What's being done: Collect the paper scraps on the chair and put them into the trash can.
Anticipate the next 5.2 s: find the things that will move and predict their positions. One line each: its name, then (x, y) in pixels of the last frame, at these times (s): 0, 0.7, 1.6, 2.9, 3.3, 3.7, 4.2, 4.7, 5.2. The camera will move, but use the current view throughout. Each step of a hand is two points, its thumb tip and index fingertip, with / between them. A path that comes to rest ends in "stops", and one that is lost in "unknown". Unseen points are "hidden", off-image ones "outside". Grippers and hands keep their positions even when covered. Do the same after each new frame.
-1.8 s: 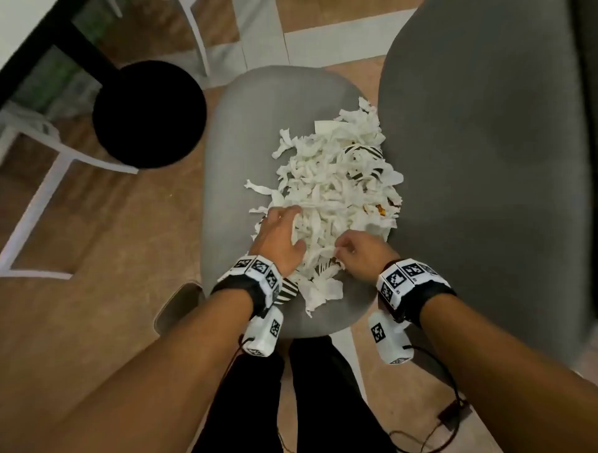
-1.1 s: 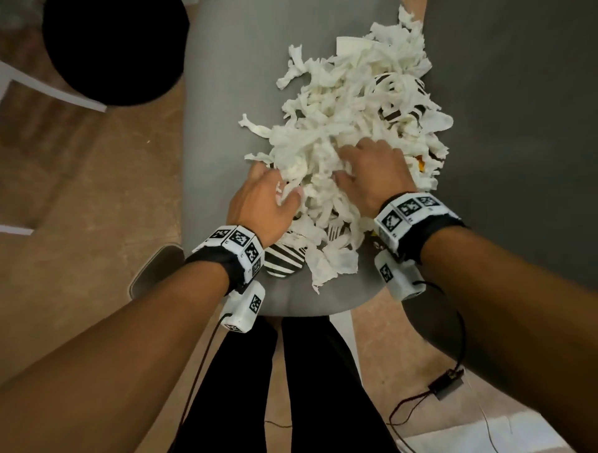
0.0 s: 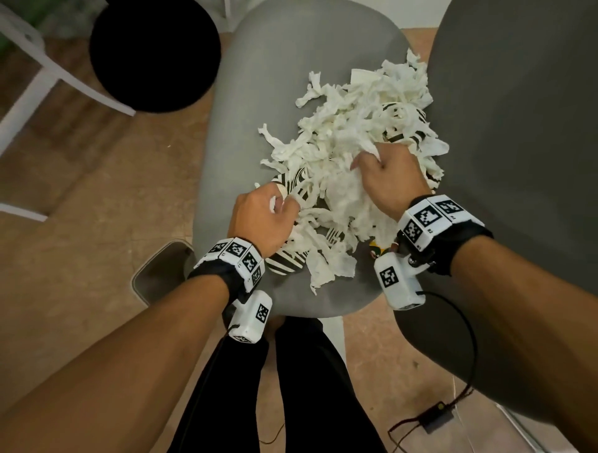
bunch of white paper scraps: (278, 200) (168, 269) (147, 304) hidden hidden hidden hidden hidden hidden
bunch of white paper strips: (357, 154) (201, 218) (139, 273) hidden hidden hidden hidden hidden hidden
small handful of white paper scraps: hidden hidden hidden hidden (290, 153) (328, 156) (309, 162) (326, 159) (305, 133)
left hand: (289, 195)/(279, 214) (143, 231)/(146, 266) (142, 311)/(142, 300) (250, 223)/(266, 194) (284, 158)/(290, 149) (327, 158)/(330, 156) (310, 162)/(310, 171) (329, 159)/(327, 156) (309, 132)/(302, 134)
right hand: (366, 153)/(358, 171) (183, 192)/(206, 221) (145, 288)/(142, 279) (315, 203)/(306, 198) (362, 194)/(362, 155) (357, 164)/(366, 172) (378, 151)/(375, 144) (392, 163)/(391, 153) (372, 151)/(378, 130)

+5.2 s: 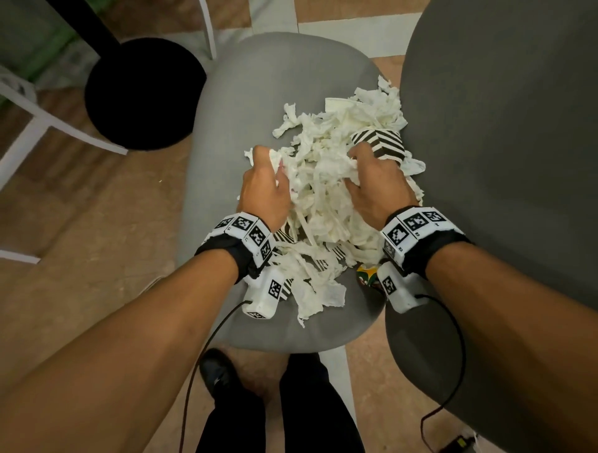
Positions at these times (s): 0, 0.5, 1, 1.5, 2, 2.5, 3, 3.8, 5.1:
small handful of white paper scraps: (278, 163) (197, 208) (97, 322) (124, 327) hidden hidden hidden hidden hidden
handful of white paper scraps: (346, 168) (265, 184) (106, 296) (144, 324) hidden hidden hidden hidden hidden
clump of white paper scraps: hidden hidden hidden hidden hidden (299, 163) (299, 163) (292, 170) outside
left hand: (281, 162)/(275, 164) (203, 189)/(200, 217) (99, 326)/(95, 317) (127, 332)/(128, 322) (135, 278)/(144, 274) (336, 228)/(342, 190) (269, 193)/(263, 197) (280, 181)/(276, 181) (92, 285)/(109, 311)
right hand: (347, 176)/(351, 156) (259, 185)/(270, 215) (103, 304)/(114, 295) (143, 333)/(154, 302) (155, 257)/(146, 258) (364, 184)/(355, 177) (337, 180)/(334, 152) (347, 171)/(332, 152) (113, 262)/(132, 290)

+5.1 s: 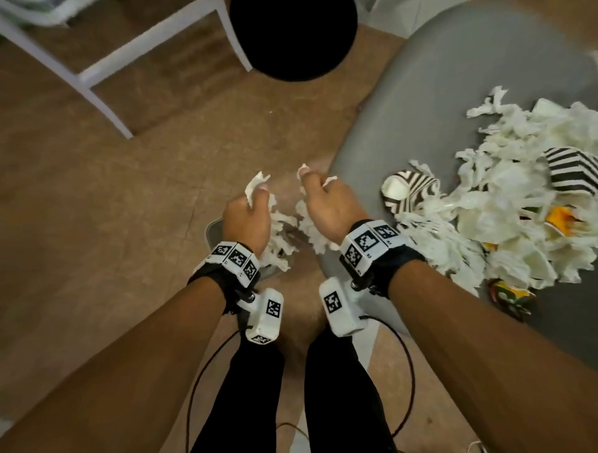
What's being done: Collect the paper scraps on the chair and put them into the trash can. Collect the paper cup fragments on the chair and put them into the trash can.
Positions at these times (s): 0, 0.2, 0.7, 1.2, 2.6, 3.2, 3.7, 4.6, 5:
clump of white paper scraps: (285, 224) (208, 232) (201, 234) hidden hidden hidden hidden hidden hidden
white plastic fork with paper scrap: hidden hidden hidden hidden (375, 175) (286, 200) (207, 242) hidden hidden
wad of white paper strips: hidden hidden hidden (440, 220) (448, 207) (344, 185) (240, 247) hidden hidden
zebra-patterned paper cup piece with base: (408, 191) (408, 191) (408, 191) (408, 191) (408, 191) (408, 191) (408, 191) (420, 185) (415, 189)
left hand: (262, 183)/(266, 215) (222, 226)/(233, 212) (229, 239)/(238, 229) (302, 205)/(315, 204) (349, 161)/(352, 160) (259, 198)/(260, 195) (188, 249)/(184, 245) (399, 195)/(407, 172) (408, 196)/(400, 167)
right hand: (306, 169)/(306, 205) (245, 210)/(244, 201) (250, 230)/(242, 212) (349, 197)/(335, 192) (455, 208)/(443, 183) (345, 187)/(347, 184) (252, 249)/(255, 224) (427, 242)/(420, 228) (427, 258)/(433, 229)

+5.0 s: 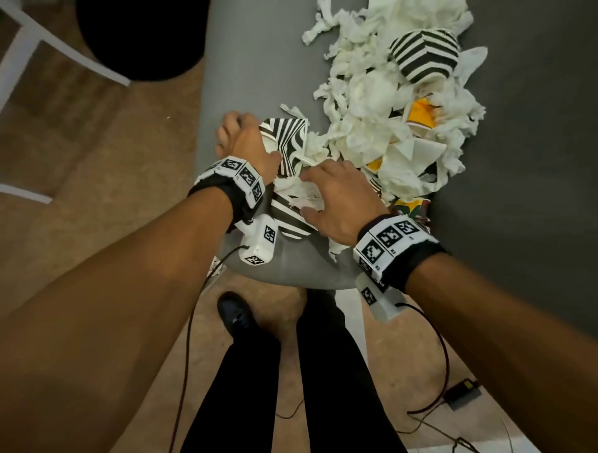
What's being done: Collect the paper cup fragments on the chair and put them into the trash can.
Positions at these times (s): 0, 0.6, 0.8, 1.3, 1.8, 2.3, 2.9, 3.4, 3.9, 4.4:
zebra-patterned paper cup piece with base: (283, 144) (217, 158) (185, 175) (116, 248) (132, 274) (161, 263) (194, 250) stops
flattened striped paper cup piece: (292, 210) (261, 188) (245, 162) (118, 209) hidden hidden hidden hidden hidden hidden
white plastic fork with paper strips: hidden hidden hidden (353, 176) (353, 176) (353, 176) (339, 172) (327, 169) (261, 188) (159, 244)
crumpled white paper wad: hidden hidden hidden hidden hidden (332, 145) (366, 127) (363, 107) (270, 144) (122, 237)
left hand: (277, 154)/(257, 129) (215, 169)/(195, 156) (186, 187)/(165, 178) (123, 256)/(103, 255) (135, 282)/(117, 279) (157, 229)/(163, 223) (332, 174)/(344, 159) (303, 156)/(298, 156) (240, 186)/(233, 181) (140, 256)/(138, 248)
right hand: (302, 211)/(304, 178) (264, 194)/(267, 169) (239, 168)/(249, 153) (111, 215)/(123, 209) (147, 276)/(171, 242) (171, 224)/(169, 216) (375, 148)/(374, 119) (354, 128)/(366, 102) (300, 156)/(294, 145) (168, 240)/(166, 233)

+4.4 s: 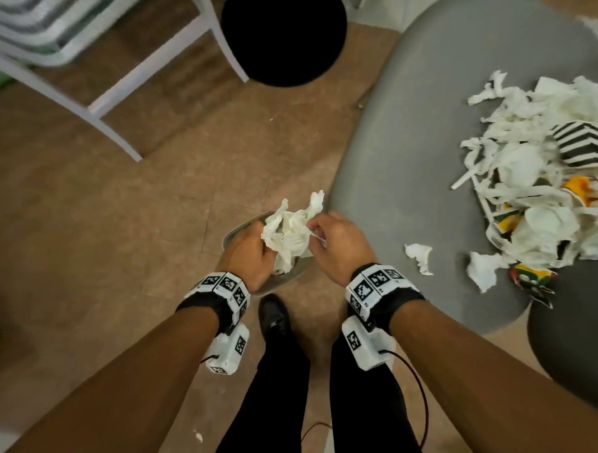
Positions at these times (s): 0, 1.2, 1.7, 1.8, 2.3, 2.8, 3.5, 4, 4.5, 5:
white plastic fork: (486, 207) (486, 207) (486, 207) (486, 207) (485, 211) (443, 198) (257, 212) (216, 255) hidden hidden
crumpled white paper piece: (547, 231) (547, 231) (547, 231) (547, 231) (505, 227) (474, 225) (296, 240) (268, 247) (268, 247) hidden
left hand: (274, 242)/(269, 234) (348, 221)/(345, 212) (470, 261)/(488, 247) (477, 280)/(499, 271) (473, 227)/(493, 201) (441, 210)/(449, 210) (258, 229)/(269, 219) (218, 268)/(223, 260) (249, 251)/(253, 243) (395, 163)/(395, 149)
right hand: (312, 236)/(308, 229) (403, 218)/(395, 200) (565, 233)/(554, 221) (576, 238)/(569, 221) (521, 240)/(544, 207) (528, 213)/(520, 200) (312, 225)/(305, 214) (265, 253)/(269, 238) (271, 238)/(265, 230) (448, 179)/(436, 171)

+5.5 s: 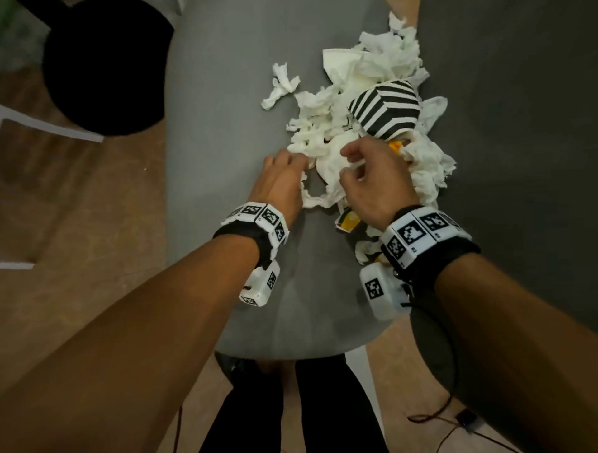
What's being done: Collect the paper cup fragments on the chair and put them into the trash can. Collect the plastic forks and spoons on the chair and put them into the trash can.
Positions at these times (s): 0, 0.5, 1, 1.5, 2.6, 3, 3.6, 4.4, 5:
crushed chevron-striped paper cup: (385, 109) (385, 109) (385, 109) (385, 109) (385, 109) (385, 109) (368, 110) (284, 153) (249, 188)
white paper wad with strips: (332, 163) (286, 179) (280, 188) (239, 259) (147, 334) (141, 344) hidden hidden hidden
bunch of torn white paper: (392, 51) (392, 51) (392, 51) (392, 51) (392, 51) (392, 51) (392, 51) (381, 62) (327, 78)
left hand: (290, 187)/(306, 163) (250, 223)/(243, 163) (252, 224)/(247, 230) (207, 294)/(200, 301) (141, 342)/(136, 332) (111, 323)/(123, 323) (283, 196)/(290, 180) (276, 173)/(275, 151) (225, 215)/(232, 197)
right hand: (345, 167)/(343, 151) (322, 185)/(329, 147) (291, 168)/(284, 149) (253, 243)/(249, 224) (144, 331)/(159, 314) (130, 310)/(128, 312) (361, 140)/(391, 90) (383, 97)/(388, 80) (310, 120)/(326, 109)

